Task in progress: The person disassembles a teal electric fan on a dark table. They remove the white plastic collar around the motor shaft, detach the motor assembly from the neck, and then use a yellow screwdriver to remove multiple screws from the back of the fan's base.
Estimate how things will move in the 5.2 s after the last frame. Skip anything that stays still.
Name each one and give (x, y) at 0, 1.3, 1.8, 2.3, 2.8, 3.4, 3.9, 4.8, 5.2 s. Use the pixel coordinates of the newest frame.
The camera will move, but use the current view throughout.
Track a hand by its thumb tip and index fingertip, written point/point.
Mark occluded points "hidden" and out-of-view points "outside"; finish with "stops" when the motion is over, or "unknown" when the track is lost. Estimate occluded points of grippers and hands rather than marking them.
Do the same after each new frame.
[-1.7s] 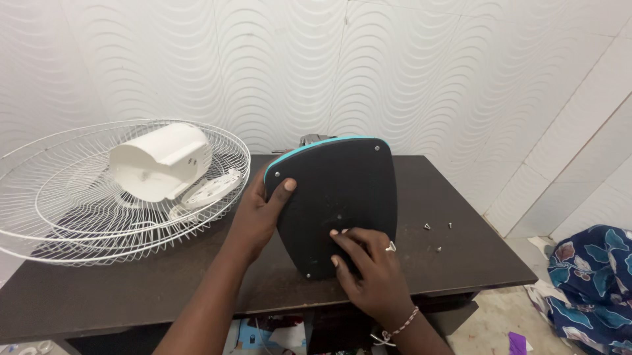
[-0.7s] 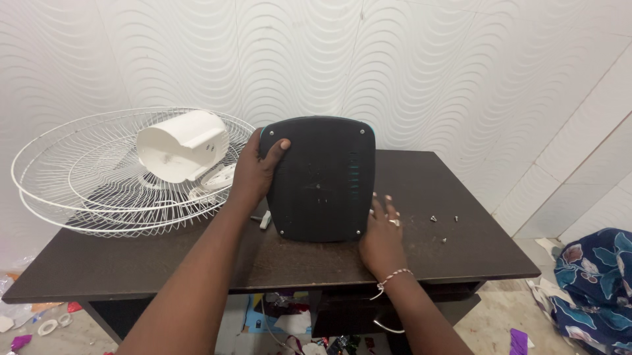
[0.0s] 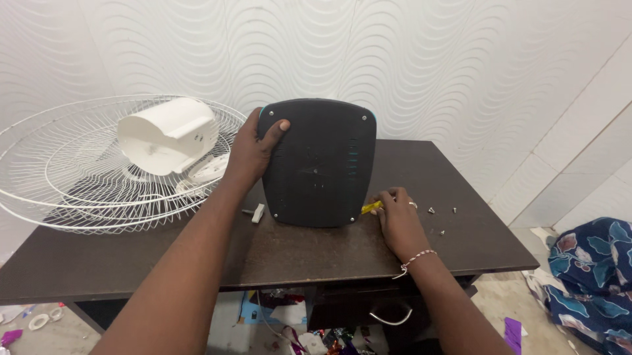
teal fan body with black base: (317, 163) (295, 186) (295, 186) (295, 186) (295, 186) (295, 186) (308, 168) (299, 168) (299, 168)
yellow screwdriver: (372, 207) (335, 244) (272, 229) (330, 194) (325, 122) (252, 95) (211, 98) (234, 131) (243, 136)
white plastic pin: hidden (314, 220) (251, 206) (228, 222) (219, 219) (201, 213) stops
left hand: (287, 122)/(279, 119) (278, 192)/(269, 188) (242, 198)/(245, 196) (230, 224)/(221, 217) (260, 131)/(254, 116) (254, 96)/(247, 57) (212, 106)/(204, 85) (238, 137)/(232, 128) (249, 141)/(243, 131)
right hand: (376, 208)/(376, 198) (319, 227)/(323, 211) (258, 218)/(257, 196) (300, 183)/(316, 159) (313, 132)/(316, 120) (248, 105)/(247, 75) (292, 128)/(277, 85) (286, 124)/(275, 92) (285, 126)/(276, 91)

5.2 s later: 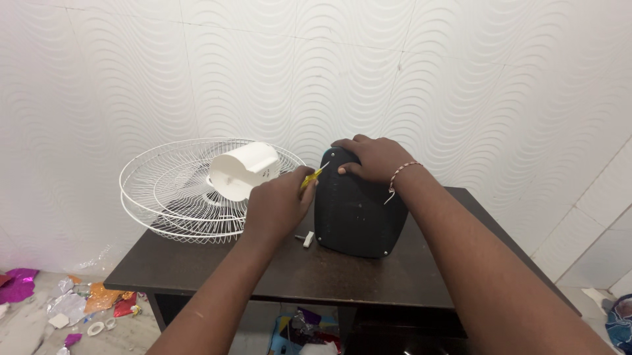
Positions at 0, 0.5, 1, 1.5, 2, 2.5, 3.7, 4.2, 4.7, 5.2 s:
yellow screwdriver: (311, 177) (318, 171) (320, 168) (320, 169) (325, 161) stops
left hand: (316, 182)/(311, 174) (321, 178)/(315, 171) (323, 174)/(316, 169) (323, 174)/(316, 170) (329, 163)/(315, 169) (323, 150)/(309, 159) (329, 160)/(317, 157) (324, 160)/(321, 176) (330, 171)/(321, 182) (322, 156)/(317, 171)

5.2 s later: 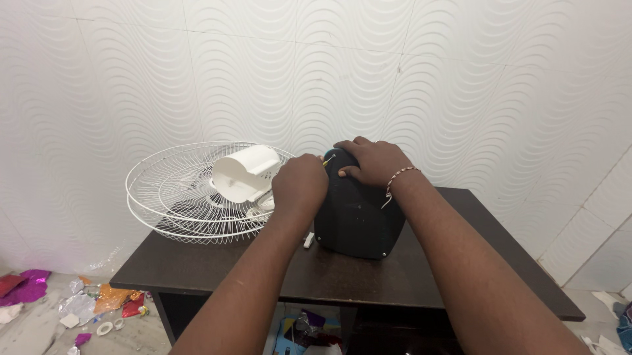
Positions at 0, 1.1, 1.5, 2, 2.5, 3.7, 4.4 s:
yellow screwdriver: (325, 163) (328, 162) hidden hidden hidden (330, 144) (334, 149)
left hand: (321, 159)/(317, 174) (324, 165)/(317, 155) (330, 155)/(322, 157) (328, 165)/(322, 162) (333, 155)/(317, 156) (339, 160)/(329, 157) (342, 159)/(325, 157)

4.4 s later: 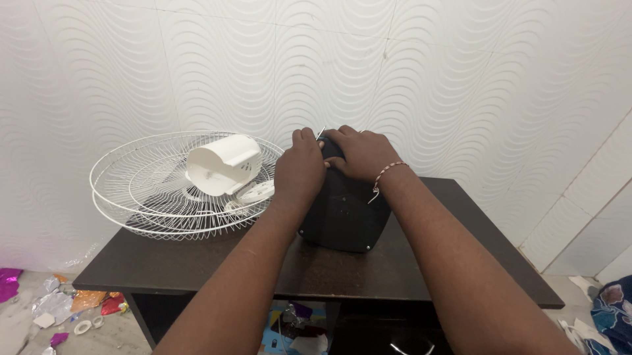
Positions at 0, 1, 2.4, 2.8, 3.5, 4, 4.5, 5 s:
yellow screwdriver: (319, 137) (307, 166) (331, 168) (343, 161) (326, 145) (344, 117) (344, 122) (335, 128)
left hand: (327, 148)/(309, 145) (306, 120)/(332, 132) (329, 167)/(330, 131) (331, 168)/(328, 133) (329, 162)/(324, 141) (328, 168)/(324, 134) stops
right hand: (328, 164)/(328, 135) (314, 174)/(309, 146) (335, 169)/(324, 168) (336, 163)/(344, 155) (318, 146)/(321, 134) (337, 125)/(343, 91) (341, 132)/(341, 96) (334, 141)/(328, 104)

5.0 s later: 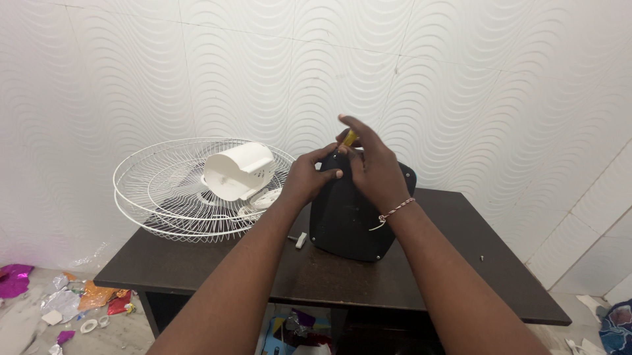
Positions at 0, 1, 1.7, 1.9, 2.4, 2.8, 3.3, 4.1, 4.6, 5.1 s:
teal fan body with black base: (355, 206) (358, 211) (356, 208) (358, 211) (362, 207) (362, 207) (362, 207) (362, 207) (391, 204) (434, 206)
yellow screwdriver: (349, 139) hidden (316, 167) hidden hidden hidden (412, 236) (482, 260) (491, 270) (482, 257)
small silver screw: (335, 156) hidden hidden hidden hidden hidden (388, 228) hidden hidden hidden
left hand: (341, 176)/(335, 144) (323, 162)/(323, 154) (321, 158)/(318, 152) (328, 162)/(325, 155) (339, 167)/(325, 159) (334, 158)/(332, 172) (385, 220)/(388, 240) (333, 214)/(315, 202) (373, 231)/(344, 208) (418, 249)/(404, 221)
right hand: (347, 151)/(343, 116) (311, 178)/(297, 164) (315, 177)/(299, 163) (333, 175)/(323, 153) (353, 183)/(345, 158) (367, 182)/(362, 158) (392, 232)/(391, 229) (476, 261)/(474, 261) (511, 245)/(503, 237) (486, 250)/(494, 252)

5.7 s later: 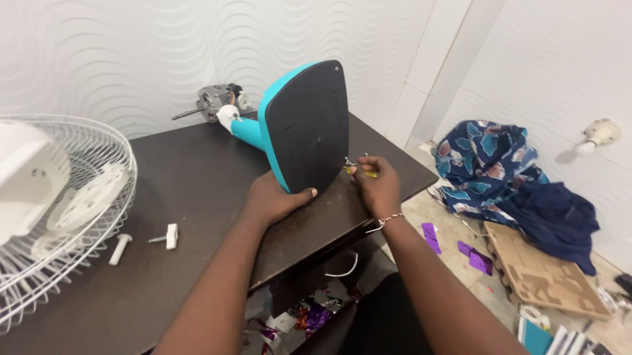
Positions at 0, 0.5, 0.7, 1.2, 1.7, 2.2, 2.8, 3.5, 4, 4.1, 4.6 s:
yellow screwdriver: (361, 173) (351, 173) (368, 174) (376, 169) (376, 171) (366, 166) (363, 160) (357, 161) (366, 166) (359, 163) (357, 160)
right hand: (356, 167)/(359, 160) (348, 177)/(348, 166) (364, 172)/(362, 164) (375, 166)/(369, 164) (376, 167)/(369, 165) (374, 162)/(371, 176) (369, 157)/(371, 170) (362, 154)/(365, 173) (361, 172)/(361, 164) (362, 166)/(366, 162) (365, 164)/(367, 162)

